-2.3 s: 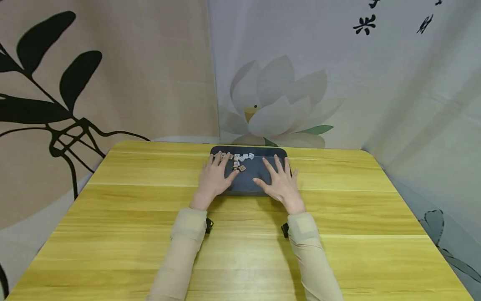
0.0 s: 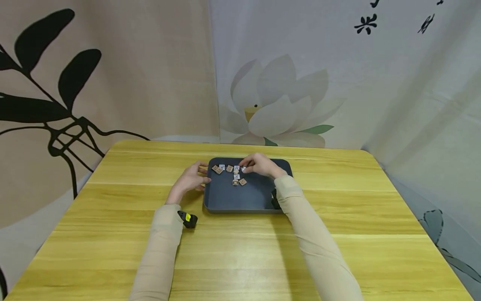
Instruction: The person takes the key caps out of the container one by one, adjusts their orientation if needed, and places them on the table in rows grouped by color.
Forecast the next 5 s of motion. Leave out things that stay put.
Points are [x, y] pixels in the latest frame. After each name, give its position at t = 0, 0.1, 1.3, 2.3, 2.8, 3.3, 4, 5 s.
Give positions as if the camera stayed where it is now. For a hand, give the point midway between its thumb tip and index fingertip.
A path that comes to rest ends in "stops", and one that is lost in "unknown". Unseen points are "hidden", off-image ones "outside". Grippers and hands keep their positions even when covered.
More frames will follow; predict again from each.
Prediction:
white keycap: [243, 169] [245, 166] [303, 176] stops
white keycap: [237, 176] [237, 176] [237, 176] [237, 176] [236, 176] [237, 175] [252, 161] [311, 166]
right hand: [237, 168] [239, 164] [298, 175] [245, 156] [232, 175] [232, 175] [246, 160] [305, 165]

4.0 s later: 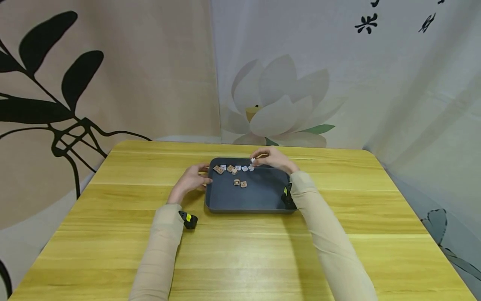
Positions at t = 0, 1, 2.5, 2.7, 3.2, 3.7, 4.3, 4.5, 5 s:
white keycap: [253, 161] [311, 166] hidden [316, 176] stops
white keycap: [251, 168] [251, 168] [251, 168] [251, 168] [252, 168] [254, 171] [255, 164] [263, 159] [284, 153]
right hand: [247, 160] [306, 165] [263, 151] [252, 157] [246, 167] [247, 171] [250, 164] [255, 160] [276, 153]

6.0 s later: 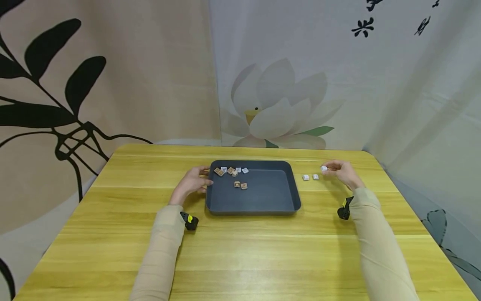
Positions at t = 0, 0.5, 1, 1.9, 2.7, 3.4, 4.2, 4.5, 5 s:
white keycap: [245, 171] [245, 171] [245, 171] [245, 171] [245, 171] [249, 171] [276, 158] [291, 159] [312, 162]
right hand: [317, 169] [318, 176] [320, 173] [246, 158] [241, 171] [243, 171] [270, 158] [284, 158] [306, 161]

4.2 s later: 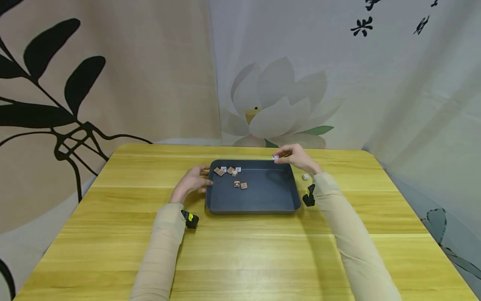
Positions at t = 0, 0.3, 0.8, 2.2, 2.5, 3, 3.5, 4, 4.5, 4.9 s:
white keycap: [276, 158] [290, 159] [312, 161] [334, 176] stops
right hand: [270, 158] [284, 158] [305, 160] [327, 177] [326, 175] [307, 147] [253, 147] [235, 162] [233, 170] [235, 174]

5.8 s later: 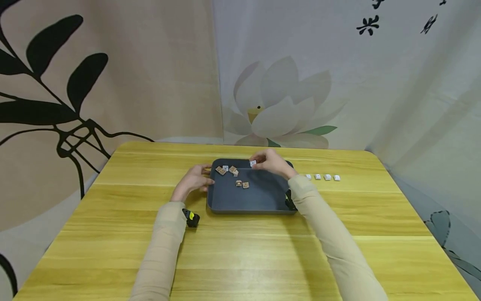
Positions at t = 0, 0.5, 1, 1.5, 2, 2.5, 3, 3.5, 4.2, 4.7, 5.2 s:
white keycap: [253, 164] [264, 158] [277, 158] [294, 156] [318, 157] [339, 162] [347, 175] stops
right hand: [246, 163] [255, 159] [269, 161] [286, 156] [309, 157] [332, 161] [340, 174] [339, 176] [294, 138] [250, 145] [227, 160]

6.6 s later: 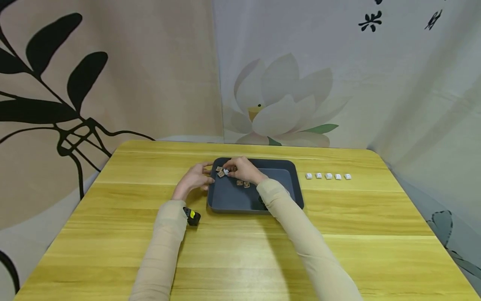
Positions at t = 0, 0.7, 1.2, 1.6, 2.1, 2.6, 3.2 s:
white keycap: [226, 171] [231, 168] [250, 158] [274, 156] [316, 157] [349, 164] [356, 175]
right hand: [220, 171] [226, 168] [245, 159] [269, 156] [310, 158] [343, 164] [350, 175]

